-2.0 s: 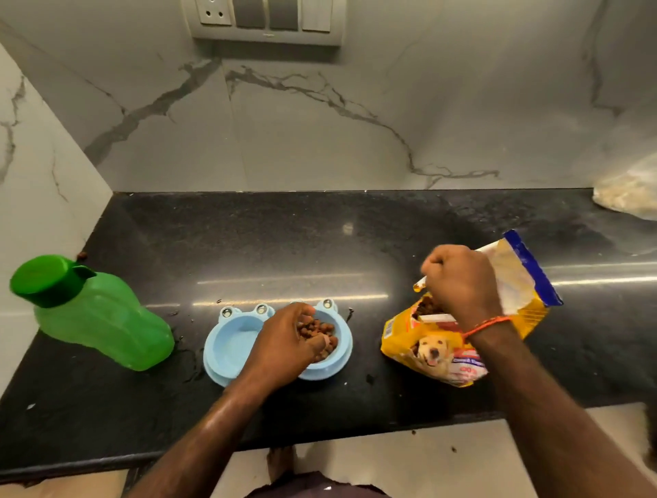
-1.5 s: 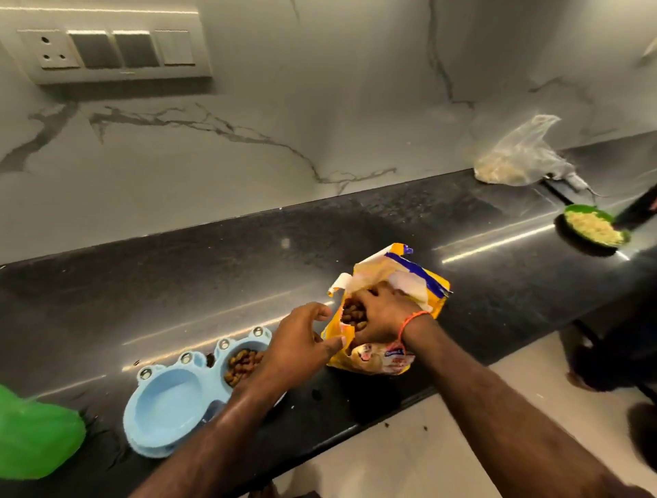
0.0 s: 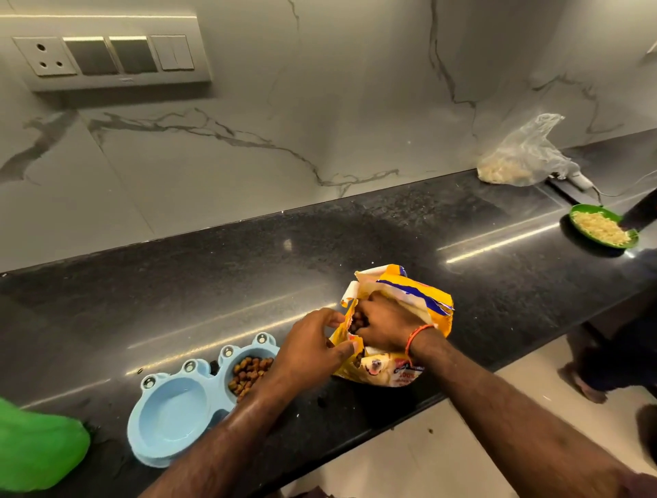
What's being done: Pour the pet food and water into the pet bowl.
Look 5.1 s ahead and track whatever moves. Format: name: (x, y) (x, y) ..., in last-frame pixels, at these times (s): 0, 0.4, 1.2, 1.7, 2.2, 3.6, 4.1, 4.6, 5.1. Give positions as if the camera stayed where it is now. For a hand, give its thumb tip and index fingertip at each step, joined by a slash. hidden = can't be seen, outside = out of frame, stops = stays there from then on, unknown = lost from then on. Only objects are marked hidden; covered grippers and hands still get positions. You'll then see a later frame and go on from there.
green water bottle: (36, 448) (36, 448) (36, 448) (36, 448) (36, 448) outside outside (71, 444) (133, 416)
handful of brown kibble: (358, 319) (370, 297) (227, 358) (237, 389) hidden hidden hidden hidden hidden
left hand: (358, 340)/(347, 319) (356, 337)/(344, 316) (232, 396)/(224, 368) (233, 400)/(219, 370) (150, 382)/(114, 357) outside outside (2, 351)/outside (58, 377)/outside
right hand: (348, 331)/(355, 326) (362, 304)/(364, 305) (224, 372)/(223, 368) (239, 386)/(230, 374) (212, 378)/(202, 374) outside outside outside/(69, 359) (129, 471)/(121, 339)

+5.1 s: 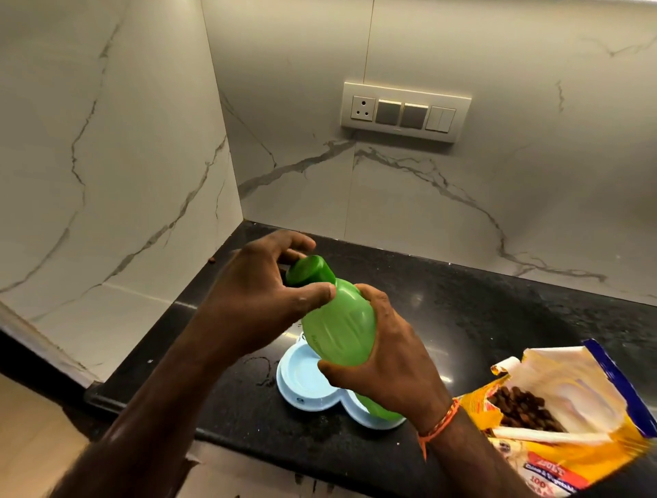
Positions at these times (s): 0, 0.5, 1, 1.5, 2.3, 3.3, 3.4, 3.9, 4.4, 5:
green water bottle: (349, 337) (358, 345) (361, 349) (387, 342) (397, 358) (402, 362) (403, 362) (408, 363) (415, 357) (421, 351)
dark green bottle cap: (308, 272) (310, 298) (306, 286) (283, 305) (274, 313) (270, 317) (270, 318) (270, 322) stops
left hand: (336, 287)/(316, 244) (324, 337)/(353, 287) (328, 268)/(320, 274) (295, 275)/(281, 299) (289, 290)/(276, 305) (283, 296)/(271, 307) (284, 297)/(272, 308) stops
right hand: (322, 371)/(349, 288) (333, 381)/(352, 295) (339, 383)/(359, 299) (374, 379)/(384, 301) (376, 388)/(375, 316) (379, 395)/(372, 319) (382, 396)/(374, 319) (384, 397)/(378, 318) (391, 393)/(383, 313) (398, 387)/(387, 308)

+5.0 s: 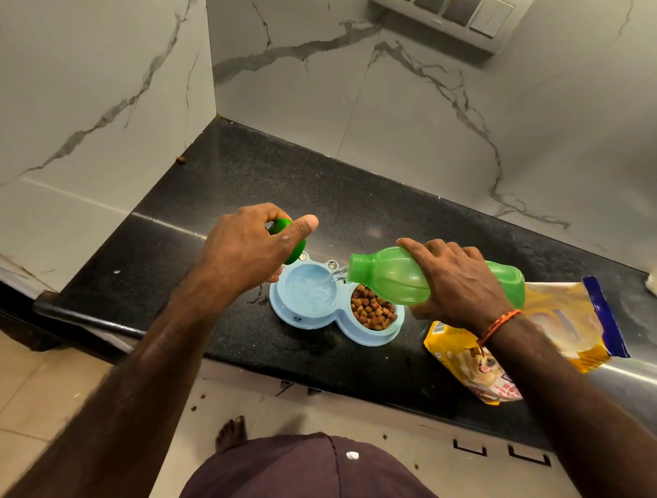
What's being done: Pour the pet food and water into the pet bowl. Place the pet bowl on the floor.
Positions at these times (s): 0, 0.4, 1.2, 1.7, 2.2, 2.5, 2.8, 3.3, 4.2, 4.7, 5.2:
green water bottle: (431, 278) (435, 275) (415, 283) (349, 253) (311, 244) (317, 240) (314, 241) (317, 242) (238, 197) (234, 207) (230, 203)
dark green bottle cap: (287, 238) (289, 238) (291, 228) (310, 186) (300, 158) (298, 167) (294, 169) (302, 163) (239, 134) (227, 152) (222, 149)
left hand: (314, 215)/(291, 223) (316, 215)/(293, 223) (322, 220)/(288, 203) (346, 197)/(328, 165) (342, 157)/(326, 155) (295, 194)/(340, 183) (316, 179)/(329, 174) (318, 197)/(344, 157) (262, 166)/(254, 117) (232, 180)/(230, 124) (318, 317)/(290, 231)
right hand: (407, 311)/(406, 234) (412, 309)/(409, 229) (388, 309)/(405, 235) (328, 281)/(365, 203) (284, 264)/(330, 187) (284, 261)/(332, 183) (286, 264)/(332, 189) (283, 262)/(333, 187) (318, 270)/(365, 214) (360, 318)/(405, 264) (356, 343)/(395, 275)

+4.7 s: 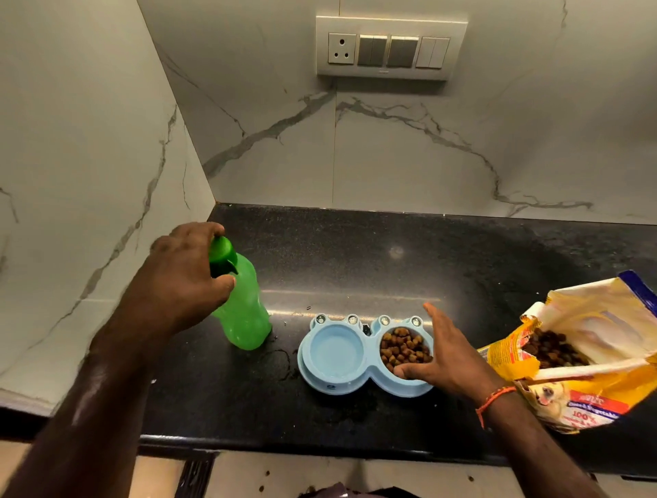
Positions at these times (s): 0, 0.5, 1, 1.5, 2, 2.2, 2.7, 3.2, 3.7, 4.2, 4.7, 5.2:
blue double pet bowl: (370, 356) (373, 356) (373, 356) (377, 339) (353, 360) (316, 397) outside hidden hidden hidden outside outside
left hand: (231, 279)/(218, 229) (348, 386)/(300, 303) (346, 395)/(310, 316) (352, 388)/(299, 302) (339, 430)/(233, 346) (311, 490)/(165, 414) outside unknown
right hand: (393, 373)/(424, 301) (396, 401)/(418, 315) (396, 395)/(417, 316) (407, 385)/(424, 302) (398, 394)/(391, 292) (374, 421)/(351, 307) outside/(141, 453) outside outside outside outside outside

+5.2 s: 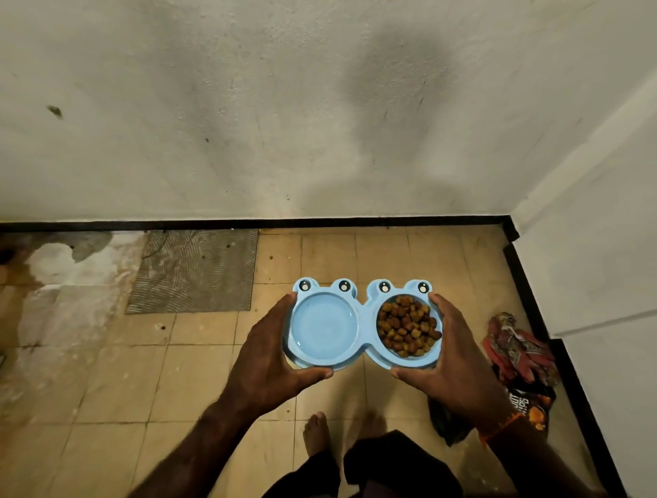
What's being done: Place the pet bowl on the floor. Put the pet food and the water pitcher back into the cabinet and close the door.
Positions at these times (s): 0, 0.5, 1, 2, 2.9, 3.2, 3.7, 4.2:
blue double pet bowl: (365, 323) (358, 291) (341, 309) (339, 314) (371, 305) (371, 305) (371, 305) hidden
left hand: (337, 375)/(312, 296) (342, 316)/(317, 277) (331, 322)/(315, 299) (332, 320)/(314, 301) (409, 233)/(368, 193) (470, 233)/(423, 170) (656, 267)/outside outside
right hand: (394, 374)/(428, 291) (375, 310)/(394, 270) (352, 323)/(364, 299) (345, 324)/(360, 303) (436, 230)/(473, 190) (488, 230)/(545, 186) outside unknown

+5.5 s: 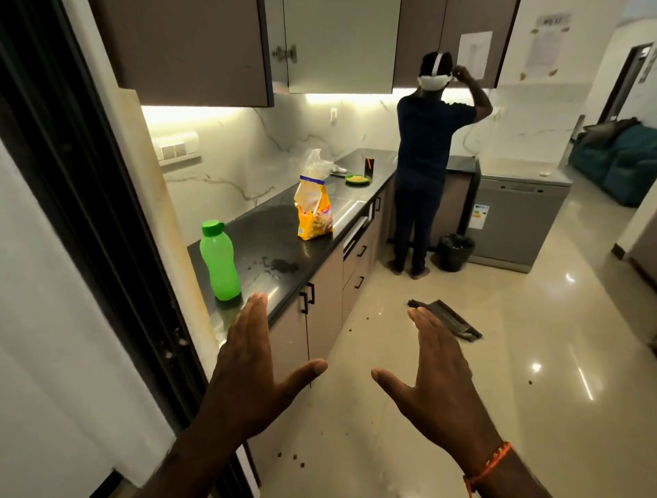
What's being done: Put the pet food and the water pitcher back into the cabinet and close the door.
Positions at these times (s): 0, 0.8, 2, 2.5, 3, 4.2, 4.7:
yellow pet food bag: (313, 209) (313, 209) (313, 209) (314, 204) (297, 154) (224, 48) (226, 50)
left hand: (323, 364)/(262, 289) (339, 215)/(299, 192) (323, 212)/(291, 203) (322, 209)/(300, 199) (310, 167)/(286, 154) (233, 72)/(224, 62) (233, 68)/(193, 38)
right hand: (373, 367)/(415, 304) (358, 225)/(378, 194) (331, 214)/(327, 195) (325, 217)/(314, 204) (325, 166)/(308, 166) (235, 65)/(227, 57) (240, 72)/(237, 57)

